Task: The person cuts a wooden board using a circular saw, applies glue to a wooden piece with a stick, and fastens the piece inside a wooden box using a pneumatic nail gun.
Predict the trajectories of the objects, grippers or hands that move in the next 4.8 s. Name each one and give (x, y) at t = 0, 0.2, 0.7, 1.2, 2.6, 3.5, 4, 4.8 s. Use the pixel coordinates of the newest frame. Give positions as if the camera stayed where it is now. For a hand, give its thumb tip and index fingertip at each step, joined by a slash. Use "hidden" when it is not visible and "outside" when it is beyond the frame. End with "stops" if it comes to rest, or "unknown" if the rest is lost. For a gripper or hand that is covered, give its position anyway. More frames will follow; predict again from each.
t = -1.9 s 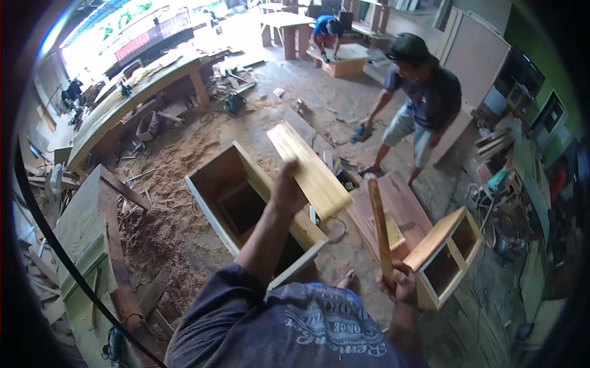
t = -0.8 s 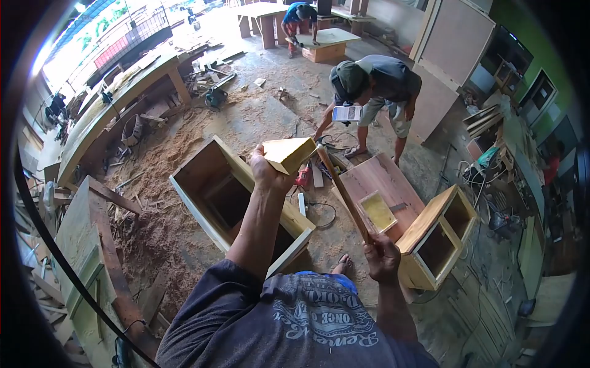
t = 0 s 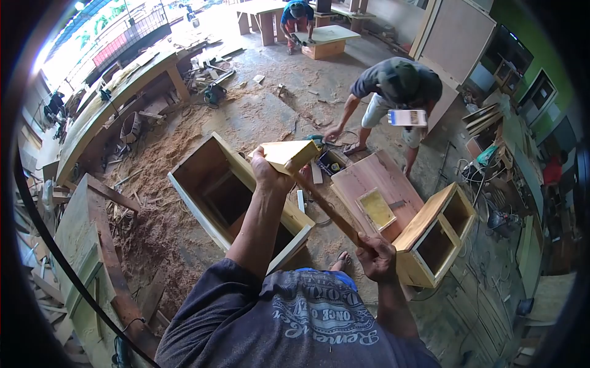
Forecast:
short light wooden plank: (289, 155) (291, 155) (294, 157) (296, 162) (287, 187) (327, 198) (286, 205) (134, 297)
long wooden glue stick: (332, 212) (336, 200) (333, 217) (332, 218) (382, 223) (388, 226) stops
left hand: (263, 147)/(280, 141) (264, 146)/(283, 139) (268, 147)/(290, 143) (271, 152)/(291, 147) (278, 175)/(291, 174) (322, 190)/(327, 195) (275, 197)/(283, 197) (129, 302)/(128, 296)
right hand: (359, 247)/(363, 235) (360, 246)/(365, 233) (362, 250)/(350, 255) (363, 251)/(351, 258) (386, 251)/(387, 249) (393, 238)/(398, 234) (370, 279)/(373, 284) (303, 256)/(305, 262)

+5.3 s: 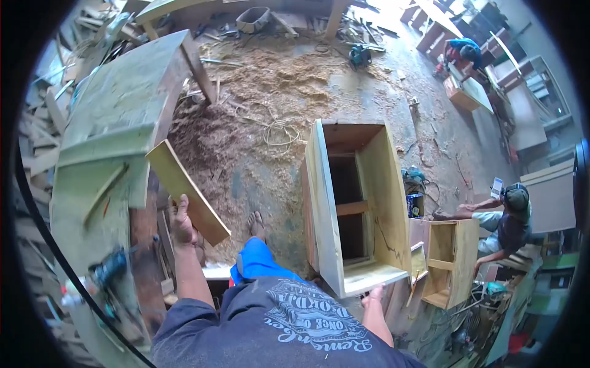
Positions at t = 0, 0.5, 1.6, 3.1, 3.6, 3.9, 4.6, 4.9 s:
short light wooden plank: (188, 193) (217, 97) (287, 37) (346, 213) (323, 207) (325, 233) (332, 277) (365, 277)
teal pneumatic nail gun: (101, 302) (101, 302) (101, 302) (101, 302) (108, 315) (109, 314) (83, 332) (121, 331)
left hand: (183, 196)/(179, 185) (214, 93)/(217, 94) (294, 31)/(289, 36) (347, 218)/(359, 219) (332, 215)/(350, 212) (330, 234)/(345, 234) (340, 283)/(352, 278) (376, 270)/(381, 273)
right hand: (382, 280)/(373, 275) (363, 294)/(359, 292) (332, 145)/(337, 145) (114, 295)/(116, 292) (114, 322)/(109, 313) (113, 319)/(111, 311) (84, 333)/(87, 334) (121, 325)/(123, 326)

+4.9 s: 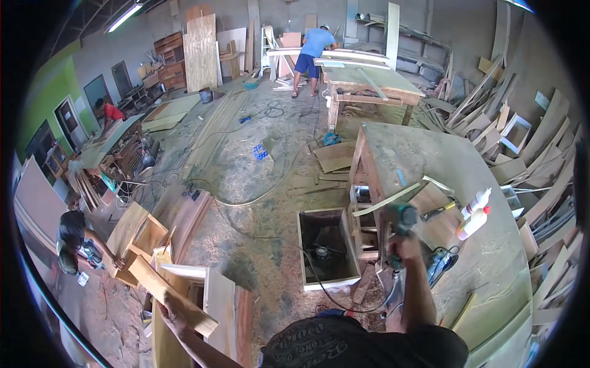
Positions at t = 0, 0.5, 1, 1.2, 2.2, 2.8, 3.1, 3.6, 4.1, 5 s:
short light wooden plank: (172, 295) (141, 305) (163, 337) (153, 320) hidden (168, 361) outside outside outside outside
teal pneumatic nail gun: (399, 230) (345, 283) (352, 276) (349, 259) (338, 285) (331, 299) (332, 292) (330, 282) (335, 289) (319, 318)
left hand: (164, 299)/(163, 293) (131, 307)/(135, 302) (156, 337)/(161, 334) (140, 325)/(145, 319) unknown
right hand: (396, 240)/(394, 239) (341, 288)/(345, 286) (347, 283)/(352, 281) (347, 271)/(353, 271) (332, 294)/(338, 295) (326, 308)/(332, 308) (328, 300)/(334, 301) (327, 293)/(332, 292) (331, 300)/(337, 298) (320, 326)/(325, 326)

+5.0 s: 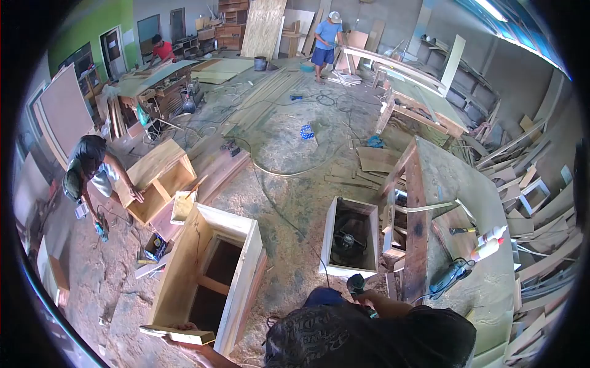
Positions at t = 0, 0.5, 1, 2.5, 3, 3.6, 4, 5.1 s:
short light wooden plank: (177, 334) (188, 348) (206, 341) (183, 336) (175, 352) (166, 338) (177, 329) (194, 281)
teal pneumatic nail gun: (360, 292) (345, 273) (343, 245) (347, 265) (332, 273) (332, 265) (306, 250) hidden
left hand: (164, 337)/(168, 327) (175, 330)/(179, 324) (189, 315)/(192, 311) (170, 327)/(172, 321) (162, 352)/(164, 344) (161, 335)/(164, 333) (175, 321)/(180, 324) (194, 272)/(190, 285)
right hand: (353, 301)/(356, 303) (342, 282)/(349, 283) (344, 254)/(346, 256) (347, 276)/(349, 276) (332, 284)/(335, 285) (329, 278)/(334, 274) (318, 265)/(319, 258) (320, 248)/(324, 248)

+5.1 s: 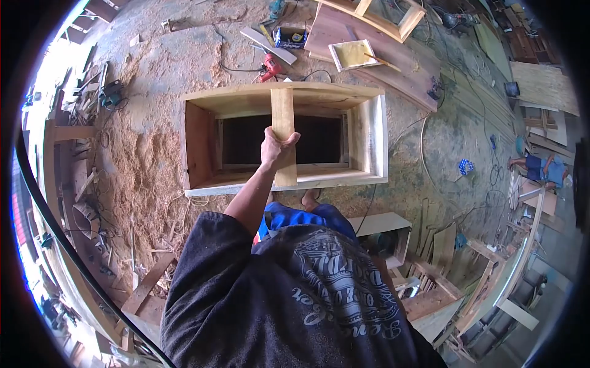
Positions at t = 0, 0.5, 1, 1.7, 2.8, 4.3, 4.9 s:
short light wooden plank: (284, 136) (270, 148) (284, 140) (285, 136) stops
teal pneumatic nail gun: hidden hidden hidden hidden hidden (393, 208) (346, 178)
left hand: (298, 135)/(275, 131) (254, 138)/(287, 128) (297, 144)/(276, 131) (299, 141)/(271, 122) stops
right hand: (367, 257)/(366, 258) (364, 255)/(364, 257) (363, 257)/(363, 257) (362, 265)/(362, 265) (361, 269)/(361, 267) (393, 213)/(385, 207) (350, 179)/(340, 181)

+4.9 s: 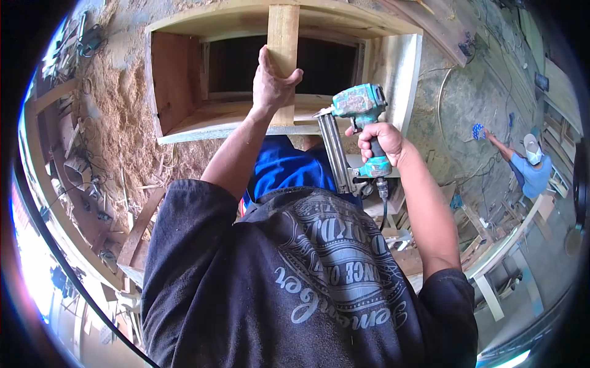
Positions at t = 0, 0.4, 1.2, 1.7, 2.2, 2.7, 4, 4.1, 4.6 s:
teal pneumatic nail gun: (360, 133) (354, 130) (346, 127) (345, 126) (345, 127) (345, 126) (365, 125) (373, 121) (366, 94)
left hand: (299, 73)/(265, 49) (301, 72)/(265, 48) (303, 72)/(268, 47) (303, 72)/(269, 48) (302, 73)/(269, 49) (302, 72)/(270, 48) (300, 72)/(264, 48) (301, 71)/(262, 51) (281, 19)/(278, 33)
right hand: (364, 136)/(351, 134) (361, 133)/(345, 133) (354, 130)/(341, 132) (352, 129)/(340, 131) (351, 128)/(340, 131) (351, 128)/(339, 130) (372, 126)/(355, 124) (381, 123)/(364, 119) (375, 92)/(356, 85)

